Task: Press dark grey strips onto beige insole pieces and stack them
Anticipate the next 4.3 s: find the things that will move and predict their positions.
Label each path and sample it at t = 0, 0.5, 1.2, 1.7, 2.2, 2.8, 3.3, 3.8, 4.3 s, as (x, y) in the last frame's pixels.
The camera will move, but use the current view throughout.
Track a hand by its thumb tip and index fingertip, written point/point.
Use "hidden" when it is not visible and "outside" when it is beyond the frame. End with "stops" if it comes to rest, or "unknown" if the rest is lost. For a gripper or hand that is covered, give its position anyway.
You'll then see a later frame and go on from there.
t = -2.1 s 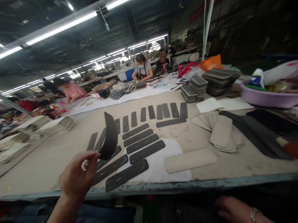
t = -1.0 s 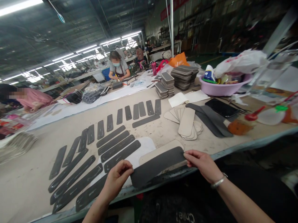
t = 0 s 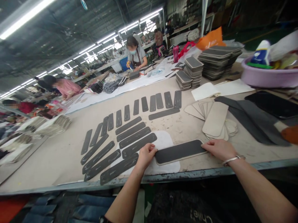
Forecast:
left hand: (156, 150)/(155, 148) (156, 153)/(154, 148) (157, 164)/(159, 160) (157, 166)/(161, 162) (158, 165)/(161, 163) (157, 165)/(161, 164) (158, 165)/(161, 165) (157, 164)/(161, 163) (153, 166)/(156, 159)
right hand: (203, 145)/(205, 149) (204, 146)/(206, 150) (203, 146)/(206, 150) (203, 145)/(206, 151) (203, 145)/(206, 151) (203, 146)/(206, 151) (190, 147)/(192, 139) (186, 157)/(186, 142) (194, 156)/(194, 141)

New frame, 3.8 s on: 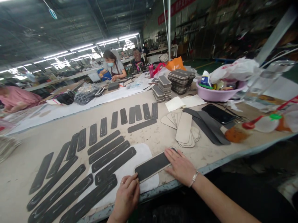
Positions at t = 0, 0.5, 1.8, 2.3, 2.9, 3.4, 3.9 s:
dark grey strip: (156, 164) (156, 165) (158, 162) (158, 160) (163, 166) (163, 170) (163, 173)
beige insole piece: (156, 165) (156, 165) (156, 165) (156, 165) (164, 167) (165, 172) (164, 175)
left hand: (136, 184)/(140, 182) (131, 187)/(134, 178) (146, 184)/(145, 169) (144, 172)/(142, 162) (150, 176)/(148, 176) (152, 172)/(152, 177) (152, 172)/(149, 178)
right hand: (164, 169)/(163, 153) (170, 166)/(170, 150) (170, 163)/(171, 148) (170, 162)/(171, 148) (181, 157)/(180, 146) (183, 156)/(188, 164) (183, 156)/(183, 162)

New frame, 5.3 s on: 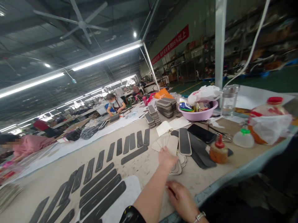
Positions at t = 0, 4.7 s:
dark grey strip: (58, 212) outside
left hand: (178, 156)/(167, 147) outside

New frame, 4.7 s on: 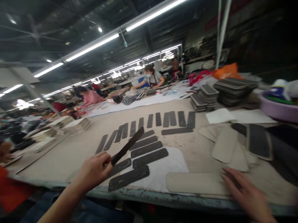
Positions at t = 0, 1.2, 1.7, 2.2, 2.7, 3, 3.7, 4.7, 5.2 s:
dark grey strip: (127, 147) (197, 182) stops
left hand: (110, 162)/(109, 165) (167, 172)/(166, 177) (167, 174)/(167, 179) (170, 177)/(167, 181) (170, 178)/(167, 182) (169, 177)/(167, 181) (168, 179)/(167, 178) (168, 187)/(174, 183) (168, 187)/(174, 183)

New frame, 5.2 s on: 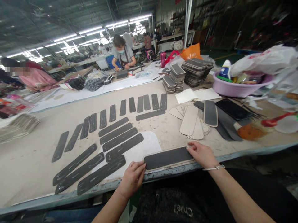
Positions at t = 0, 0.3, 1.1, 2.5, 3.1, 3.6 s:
dark grey strip: (168, 158) (168, 158) (171, 156) (170, 154) (190, 165) (218, 166)
beige insole piece: (169, 160) (169, 160) (169, 160) (169, 160) (185, 163) (212, 166)
left hand: (143, 170)/(148, 165) (143, 170)/(148, 166) (144, 170)/(148, 165) (151, 162)/(152, 150) (160, 162)/(158, 165) unknown
right hand: (189, 148)/(189, 146) (187, 148)/(188, 142) (168, 168)/(169, 150) (182, 159)/(185, 145) (202, 147)/(195, 144) (240, 144)/(220, 142)

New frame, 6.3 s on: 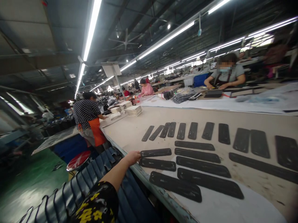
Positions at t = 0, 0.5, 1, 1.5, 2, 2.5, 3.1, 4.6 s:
dark grey strip: (156, 152) (155, 147) (225, 204) hidden hidden outside outside outside
left hand: (140, 159)/(140, 159) (139, 147)/(139, 147) (179, 165)/(176, 166) outside outside outside outside outside

